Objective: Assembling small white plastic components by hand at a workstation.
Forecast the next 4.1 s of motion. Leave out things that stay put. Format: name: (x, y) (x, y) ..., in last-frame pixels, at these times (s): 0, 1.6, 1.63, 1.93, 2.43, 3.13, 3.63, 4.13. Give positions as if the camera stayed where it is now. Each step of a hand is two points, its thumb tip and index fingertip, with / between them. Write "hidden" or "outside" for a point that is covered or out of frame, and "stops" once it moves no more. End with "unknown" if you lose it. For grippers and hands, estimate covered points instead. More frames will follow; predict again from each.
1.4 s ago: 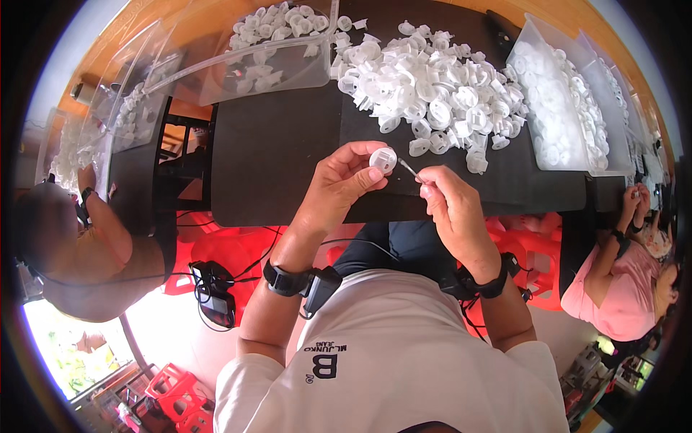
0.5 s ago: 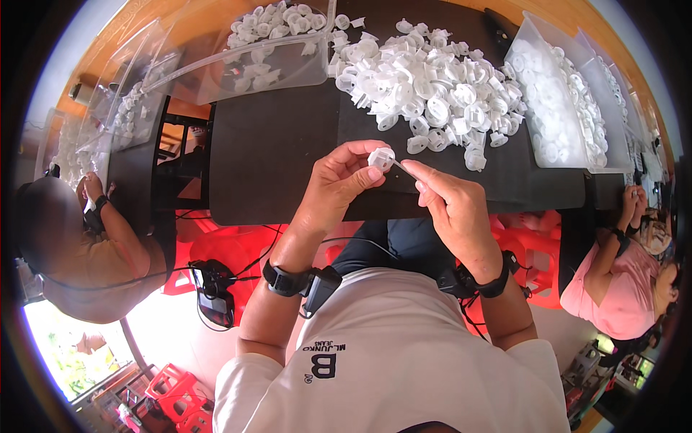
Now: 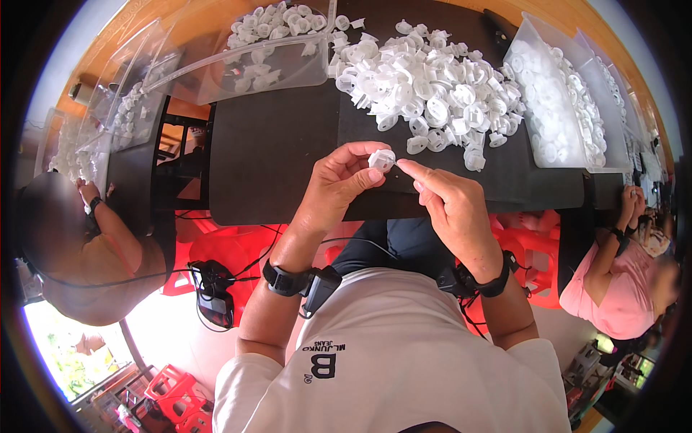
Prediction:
small white plastic cap: (382, 160) (382, 163) (382, 163) (384, 165) (385, 166) (386, 166) (384, 163) (395, 166)
thin metal hand tool: (402, 167) (402, 169) (401, 169) (401, 170) (402, 171) (402, 172) (438, 161) (412, 151)
right hand: (421, 187)/(404, 162) (426, 189)/(408, 166) (426, 189)/(408, 165) (424, 190)/(408, 169) (426, 191)/(409, 168) (426, 192)/(410, 169) (440, 177)/(427, 155) (407, 169)/(405, 169)

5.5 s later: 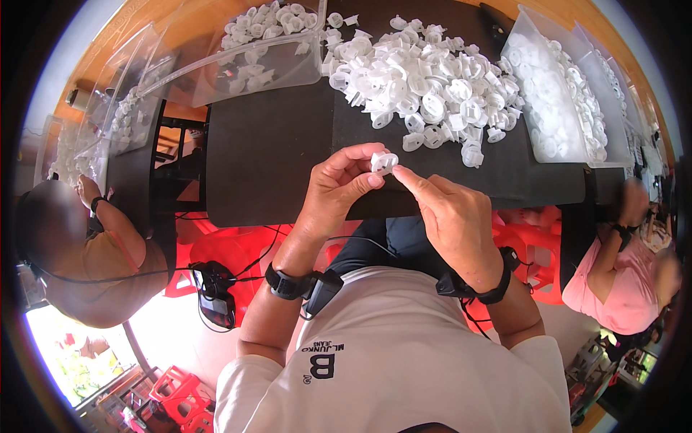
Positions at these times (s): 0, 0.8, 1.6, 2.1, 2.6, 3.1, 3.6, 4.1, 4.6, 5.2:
small white plastic cap: (412, 142) (412, 142) (412, 142) (412, 142) (412, 142) (412, 148) (406, 159) (400, 164) stops
thin metal hand tool: (395, 172) (396, 175) (419, 153) (422, 161) (430, 152) (450, 154) (428, 156) (424, 156) (417, 151) (415, 153)
left hand: (379, 178)/(380, 149) (383, 182)/(385, 154) (377, 174)/(376, 146) (383, 173)/(380, 141) (239, 22)/outside (405, 152)/(405, 131) (396, 164)/(397, 156) (395, 164)/(396, 156) (394, 167)/(394, 156) (390, 167)/(391, 156)
right hand: (423, 196)/(402, 168) (426, 197)/(406, 170) (438, 179)/(423, 154) (430, 172)/(418, 148) (437, 166)/(428, 146) (438, 160)/(434, 141) (410, 167)/(407, 148) (403, 174)/(403, 151) stops

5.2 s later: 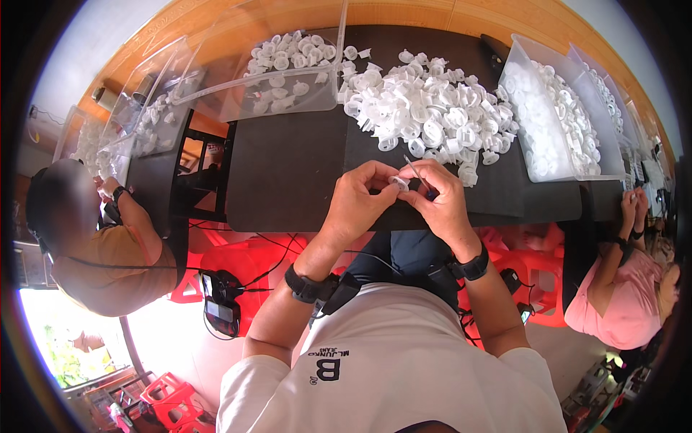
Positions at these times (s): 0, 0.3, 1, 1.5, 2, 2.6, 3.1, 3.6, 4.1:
thin metal hand tool: (416, 173) (417, 174) (413, 176) (417, 177) (415, 182) (430, 172) (423, 183) (424, 184) (428, 186)

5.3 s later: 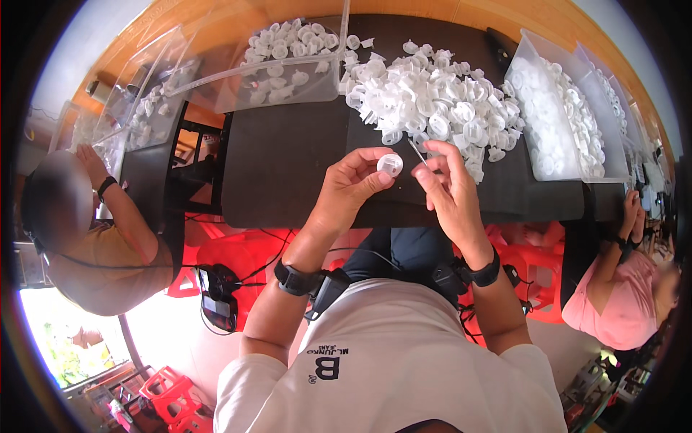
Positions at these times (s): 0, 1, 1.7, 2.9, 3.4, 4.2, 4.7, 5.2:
small white plastic cap: (389, 166) hidden (392, 176) (393, 170) (391, 172) (390, 174) (394, 180) (390, 171)
thin metal hand tool: (421, 157) (407, 175) (408, 180) (423, 174) (403, 181) (400, 185) (399, 189) (415, 175)
right hand: (418, 172)/(422, 150) (425, 194)/(410, 171) (429, 194)/(414, 180) (431, 186)/(425, 161) (425, 204)/(408, 175) (420, 207)/(402, 177) (425, 212)/(404, 187) (435, 201)/(421, 171)

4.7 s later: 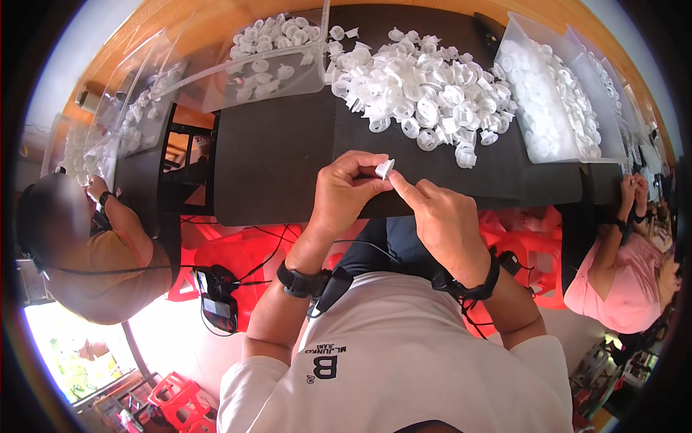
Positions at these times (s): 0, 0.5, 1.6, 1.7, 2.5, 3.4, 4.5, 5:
small white plastic cap: hidden hidden hidden hidden hidden hidden (403, 149) (404, 164)
thin metal hand tool: (390, 178) (406, 162) (409, 166) (408, 166) (399, 169) (440, 161) hidden (434, 165)
left hand: (386, 183)/(385, 158) (383, 176)/(380, 149) (392, 174)/(390, 144) (392, 175)/(390, 145) (392, 177)/(391, 151) (316, 53)/(317, 32) (389, 152)/(392, 143) (399, 170)/(396, 157)
right hand: (419, 201)/(395, 175) (428, 189)/(411, 158) (437, 190)/(416, 162) (437, 189)/(415, 163) (424, 190)/(405, 167) (433, 168)/(431, 151) (400, 165)/(402, 141) (403, 176)/(405, 156)

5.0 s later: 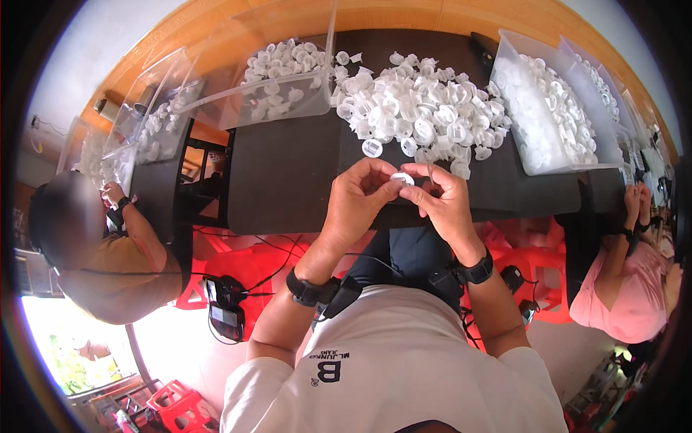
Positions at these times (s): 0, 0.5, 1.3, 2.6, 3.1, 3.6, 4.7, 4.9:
thin metal hand tool: (430, 180) (416, 177) (419, 175) (410, 187) (425, 177) (424, 179) (411, 192) (411, 193)
right hand: (401, 191)/(404, 172) (404, 201)/(411, 176) (405, 202)/(410, 181) (405, 206)/(411, 186) (403, 204)/(413, 185) (404, 196)/(414, 180) (402, 197)/(408, 185) (401, 197)/(409, 186)

